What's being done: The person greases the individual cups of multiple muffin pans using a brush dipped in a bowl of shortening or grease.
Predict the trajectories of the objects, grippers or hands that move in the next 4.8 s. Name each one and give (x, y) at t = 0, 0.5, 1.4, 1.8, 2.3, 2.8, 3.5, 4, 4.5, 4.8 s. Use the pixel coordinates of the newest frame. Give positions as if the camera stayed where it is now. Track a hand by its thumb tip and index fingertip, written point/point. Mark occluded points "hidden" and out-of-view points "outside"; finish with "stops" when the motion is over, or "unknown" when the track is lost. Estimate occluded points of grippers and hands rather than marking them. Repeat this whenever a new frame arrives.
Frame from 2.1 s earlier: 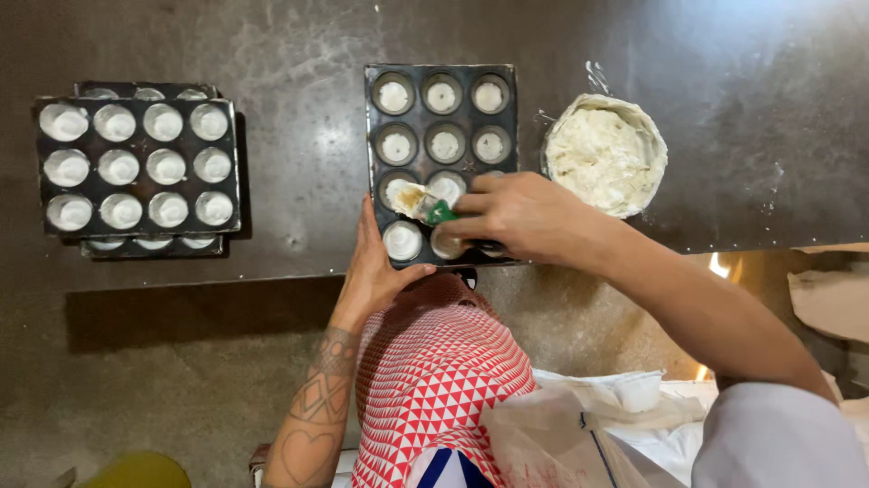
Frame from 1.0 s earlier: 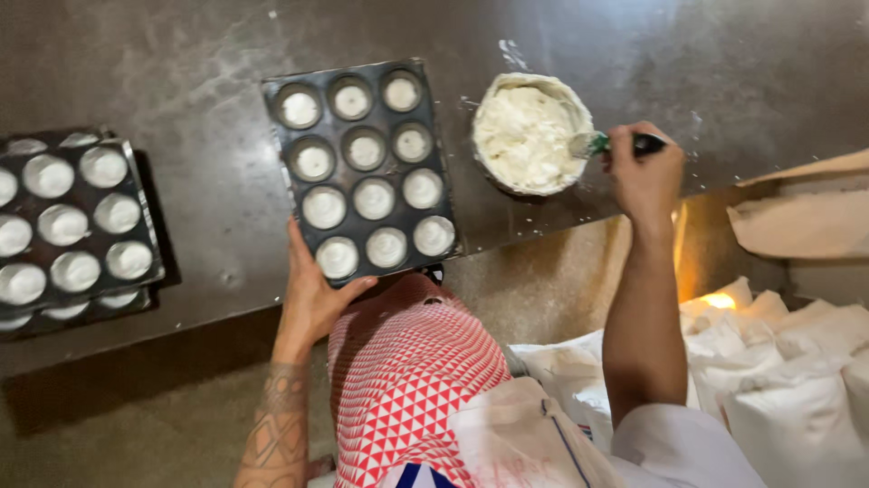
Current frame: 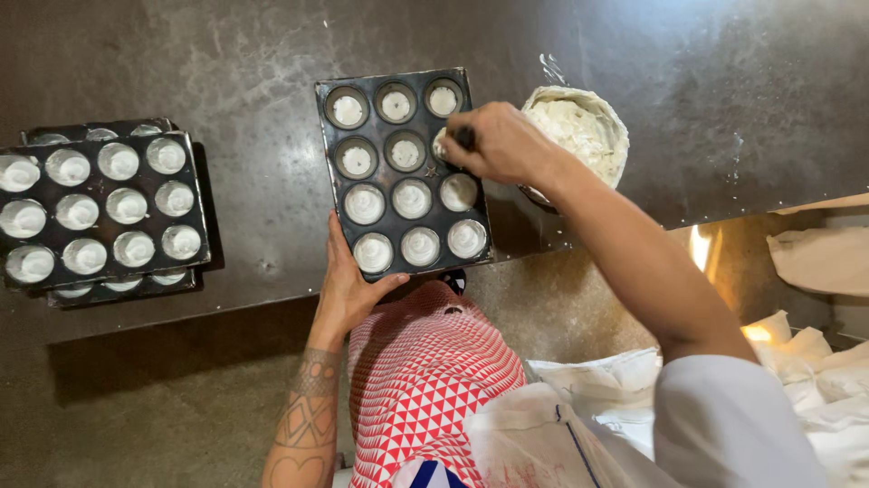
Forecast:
green-handled pastry brush: (454, 140) (509, 149) (538, 172) (413, 161) (452, 149) (656, 179) (434, 187) (374, 138) (583, 172) (637, 169)
right hand: (449, 142)/(464, 146) (553, 144)/(523, 143) (558, 186)/(552, 162) (420, 176)/(407, 162) (498, 141)/(468, 141) (661, 168)/(650, 178) (486, 218)/(442, 191) (361, 127)/(371, 140) (603, 167)/(586, 159) (638, 156)/(633, 165)

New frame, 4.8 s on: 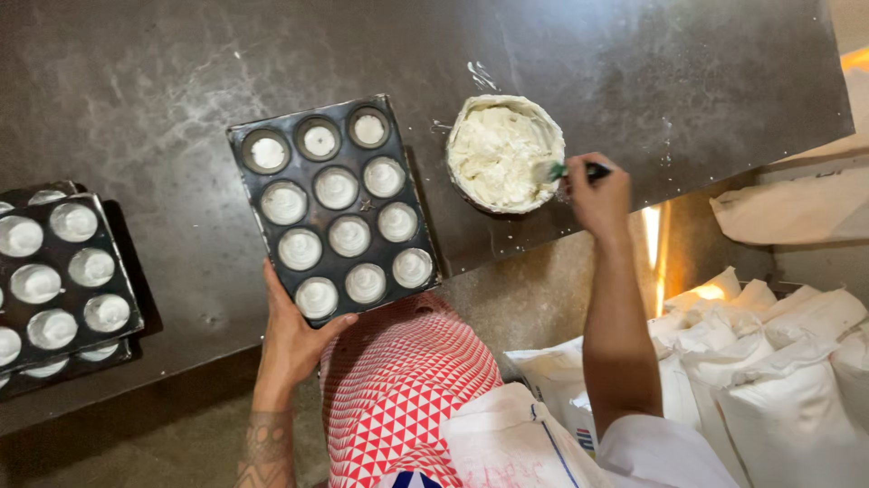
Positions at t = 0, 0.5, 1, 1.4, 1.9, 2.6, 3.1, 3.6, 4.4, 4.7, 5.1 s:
green-handled pastry brush: (568, 171) (454, 162) (387, 107) (440, 138) (545, 182) (359, 156) (369, 126) (599, 176) (334, 172) (283, 133) (400, 155)
left hand: (355, 319)/(262, 256) (359, 320)/(265, 258) (363, 321)/(269, 259) (367, 326)/(275, 263) (367, 321)/(272, 256) (373, 321)/(279, 261) (373, 322)/(281, 261) (371, 326)/(282, 259) (378, 321)/(283, 261) stops
right hand: (567, 159)/(564, 167) (484, 182)/(471, 162) (374, 92)/(387, 108) (491, 130)/(461, 129) (548, 169)/(548, 174) (385, 180)/(362, 165) (384, 99)/(368, 114) (609, 164)/(600, 170) (388, 198)/(344, 186) (270, 123)/(289, 129) (442, 160)/(413, 157)

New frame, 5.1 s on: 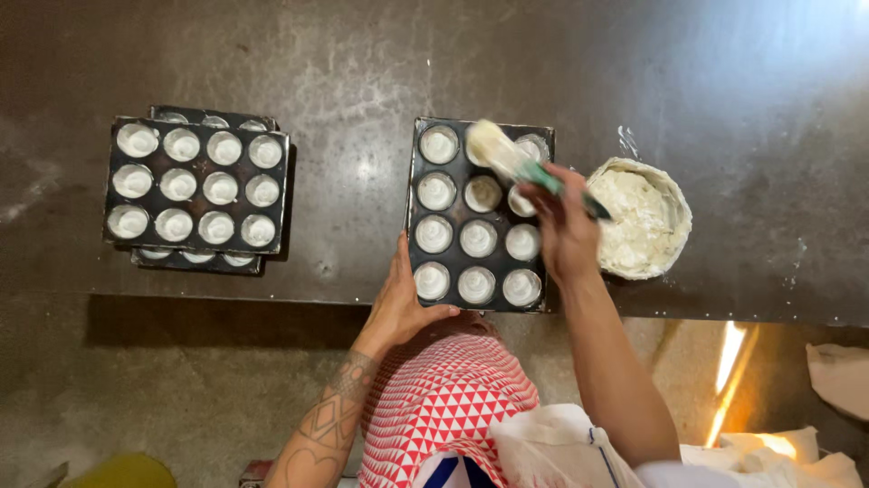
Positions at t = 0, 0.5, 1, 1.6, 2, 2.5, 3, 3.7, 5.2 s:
green-handled pastry brush: (534, 171) (547, 276) (570, 267) (684, 272) (638, 288) (638, 286) (692, 250) (602, 300) (698, 252)
dark twelve-cup muffin pan: (479, 214) (495, 219) (504, 220) (434, 181) (269, 189) (214, 212) (222, 162) stops
left hand: (456, 313)/(397, 230) (437, 282)/(417, 257) (439, 279)/(431, 264) (338, 277)/(344, 264) (182, 247)/(189, 243) (146, 286)/(146, 281) (439, 311)/(372, 253) (467, 290)/(415, 220) (470, 284)/(423, 213)
right hand: (571, 186)/(543, 176) (591, 284)/(560, 272) (617, 273)/(586, 261) (744, 321)/(701, 289) (691, 315)/(656, 294) (683, 305)/(656, 282) (700, 245)/(688, 248) (632, 335)/(615, 305) (699, 254)/(691, 250)

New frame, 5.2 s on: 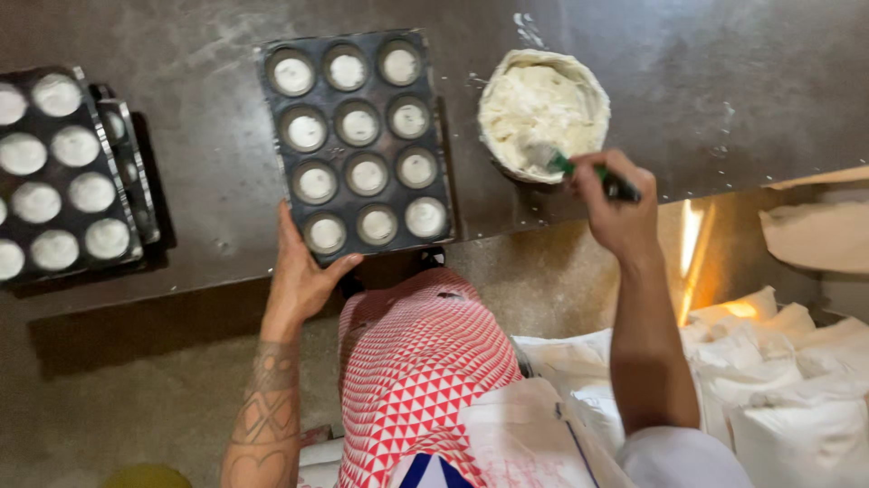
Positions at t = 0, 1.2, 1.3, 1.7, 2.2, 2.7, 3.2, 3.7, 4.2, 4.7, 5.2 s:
green-handled pastry brush: (573, 169) (569, 155) (562, 147) (406, 221) (323, 225) (476, 183) (566, 155) (405, 182) (448, 182) (557, 151) (398, 207)
left hand: (358, 261)/(279, 198) (347, 269)/(270, 209) (348, 271)/(272, 209) (350, 274)/(270, 211) (353, 270)/(273, 208) (349, 268)/(262, 211) (360, 268)/(276, 200) (351, 269)/(267, 202) (355, 272)/(273, 205) stops
right hand: (573, 171)/(567, 167) (573, 145)/(569, 157) (568, 137)/(567, 146) (447, 250)/(424, 233) (311, 232)/(320, 234) (500, 188)/(483, 176) (566, 152)/(562, 154) (402, 204)/(414, 195) (486, 174)/(459, 177) (566, 134)/(563, 147) (447, 234)/(414, 221)

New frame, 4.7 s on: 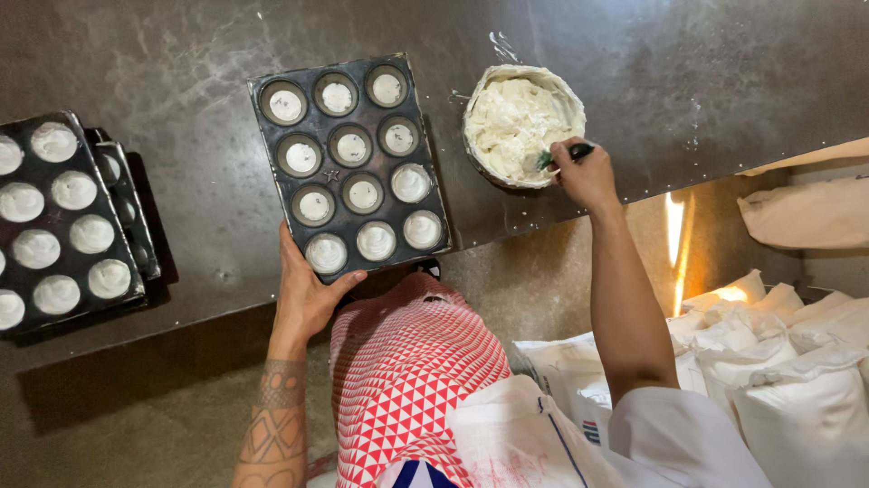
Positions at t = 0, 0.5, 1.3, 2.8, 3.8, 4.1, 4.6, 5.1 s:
green-handled pastry brush: (557, 156) (408, 214) (449, 181) (348, 187) (588, 156) (442, 171) (434, 130) (629, 119)
right hand: (565, 139)/(562, 152) (456, 238)/(424, 227) (495, 176)/(466, 174) (341, 168)/(344, 188) (597, 143)/(586, 151) (470, 204)/(448, 183) (441, 108)/(432, 129) (639, 115)/(628, 117)

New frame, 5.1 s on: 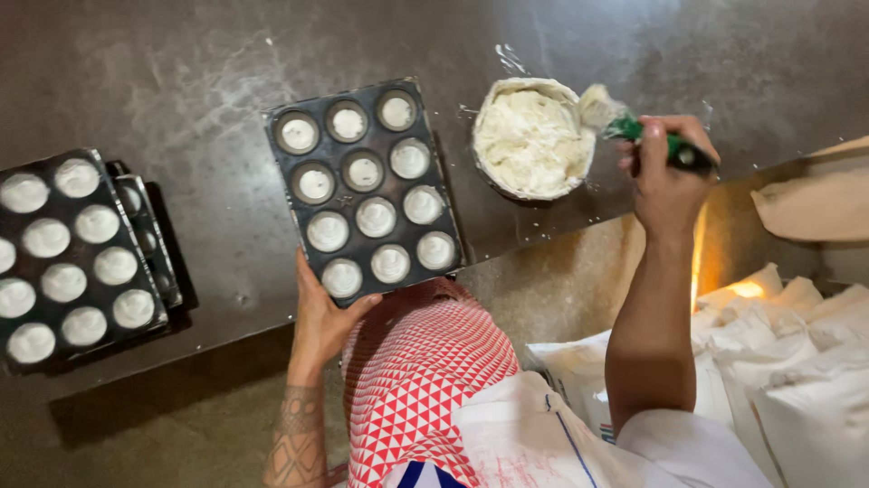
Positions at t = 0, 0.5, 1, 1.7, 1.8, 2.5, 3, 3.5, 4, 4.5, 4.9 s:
green-handled pastry brush: (635, 130) (570, 162) (358, 178) (586, 160) (600, 147) (372, 203) (338, 154) (581, 164) (540, 157) (397, 109) (438, 108)
left hand: (379, 299)/(298, 240) (388, 298)/(307, 240) (379, 301)/(297, 242) (368, 304)/(293, 242) (362, 304)/(291, 240) (386, 300)/(302, 243) (388, 302)/(305, 243) (379, 302)/(299, 242) stops
right hand: (645, 126)/(635, 127) (574, 168)/(567, 159) (361, 188)/(369, 181) (614, 148)/(591, 149) (617, 133)/(600, 140) (430, 225)/(378, 210) (329, 138)/(339, 153) (594, 152)/(583, 160) (559, 148)/(553, 146) (391, 118)/(401, 115) (473, 89)/(452, 97)

